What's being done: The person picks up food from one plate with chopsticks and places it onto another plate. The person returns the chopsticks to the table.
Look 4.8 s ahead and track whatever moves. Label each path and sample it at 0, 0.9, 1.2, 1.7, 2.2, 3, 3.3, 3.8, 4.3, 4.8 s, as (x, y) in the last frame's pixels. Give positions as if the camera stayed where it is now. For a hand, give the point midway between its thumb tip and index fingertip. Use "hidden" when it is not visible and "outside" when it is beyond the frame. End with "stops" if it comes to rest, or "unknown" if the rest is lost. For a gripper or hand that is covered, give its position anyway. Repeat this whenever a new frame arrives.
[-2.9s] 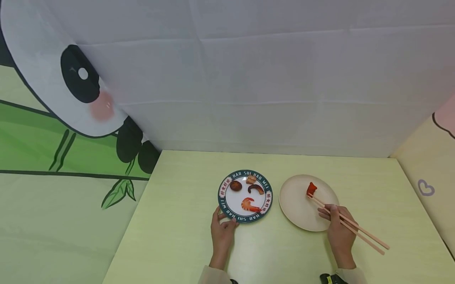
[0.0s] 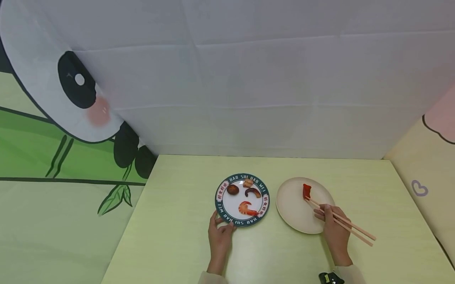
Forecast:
pair of wooden chopsticks: (341, 220) (342, 222) (342, 222) (336, 223) (327, 223) (323, 223) (321, 223) (316, 224) (310, 225) (305, 226)
right hand: (315, 204) (318, 203) (317, 203) (311, 205) (302, 206) (298, 206) (295, 206) (290, 208) (283, 209) (279, 210)

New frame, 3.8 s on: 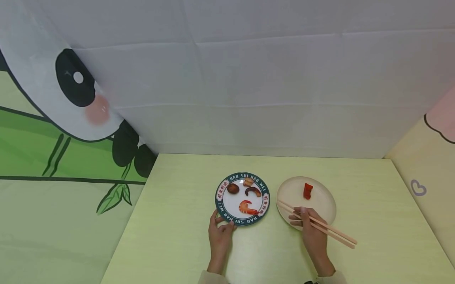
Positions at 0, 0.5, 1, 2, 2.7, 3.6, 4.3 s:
pair of wooden chopsticks: (316, 223) (311, 224) (306, 225) (295, 227) (287, 227) (281, 225) (278, 223)
right hand: (291, 207) (284, 209) (279, 209) (270, 213) (262, 214) (257, 215) (254, 213)

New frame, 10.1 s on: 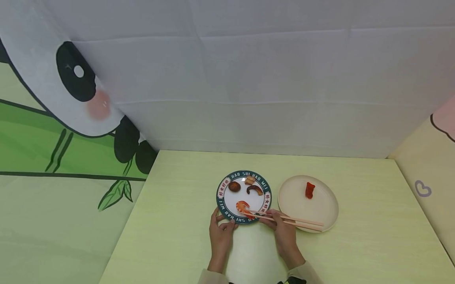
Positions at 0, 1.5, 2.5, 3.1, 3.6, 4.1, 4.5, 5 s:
pair of wooden chopsticks: (283, 219) (287, 220) (295, 220) (299, 220) (303, 220) (309, 220) (317, 221) (323, 222)
orange shrimp: (243, 209) (247, 206) (255, 203) (260, 202) (262, 202) (270, 200) (277, 199) (282, 199)
right hand: (263, 210) (268, 209) (276, 207) (280, 206) (284, 206) (291, 206) (299, 207) (304, 207)

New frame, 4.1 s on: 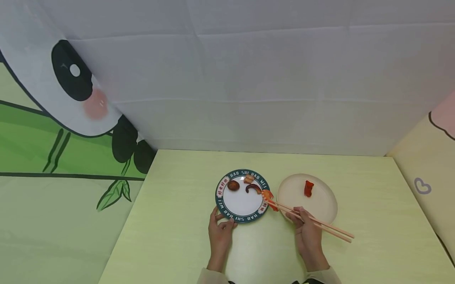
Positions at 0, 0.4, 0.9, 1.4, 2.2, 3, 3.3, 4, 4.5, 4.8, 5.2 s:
pair of wooden chopsticks: (309, 219) (316, 220) (322, 220) (328, 222) (333, 224) (338, 225) (340, 226) (347, 228) (352, 230) (353, 231) (356, 232)
orange shrimp: (269, 199) (276, 198) (281, 198) (286, 197) (292, 198) (296, 198) (298, 198) (304, 199) (309, 199) (310, 199) (312, 200)
right hand: (290, 205) (298, 205) (303, 206) (308, 206) (313, 207) (318, 207) (320, 208) (326, 209) (331, 210) (333, 211) (335, 211)

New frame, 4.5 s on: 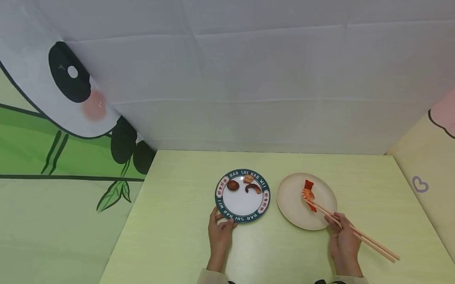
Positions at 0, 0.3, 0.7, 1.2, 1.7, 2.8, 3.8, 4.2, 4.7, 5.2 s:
pair of wooden chopsticks: (352, 230) (354, 230) (356, 231) (358, 232) (360, 232) stops
orange shrimp: (309, 199) (310, 199) (312, 199) (314, 199) (316, 199) (317, 201) stops

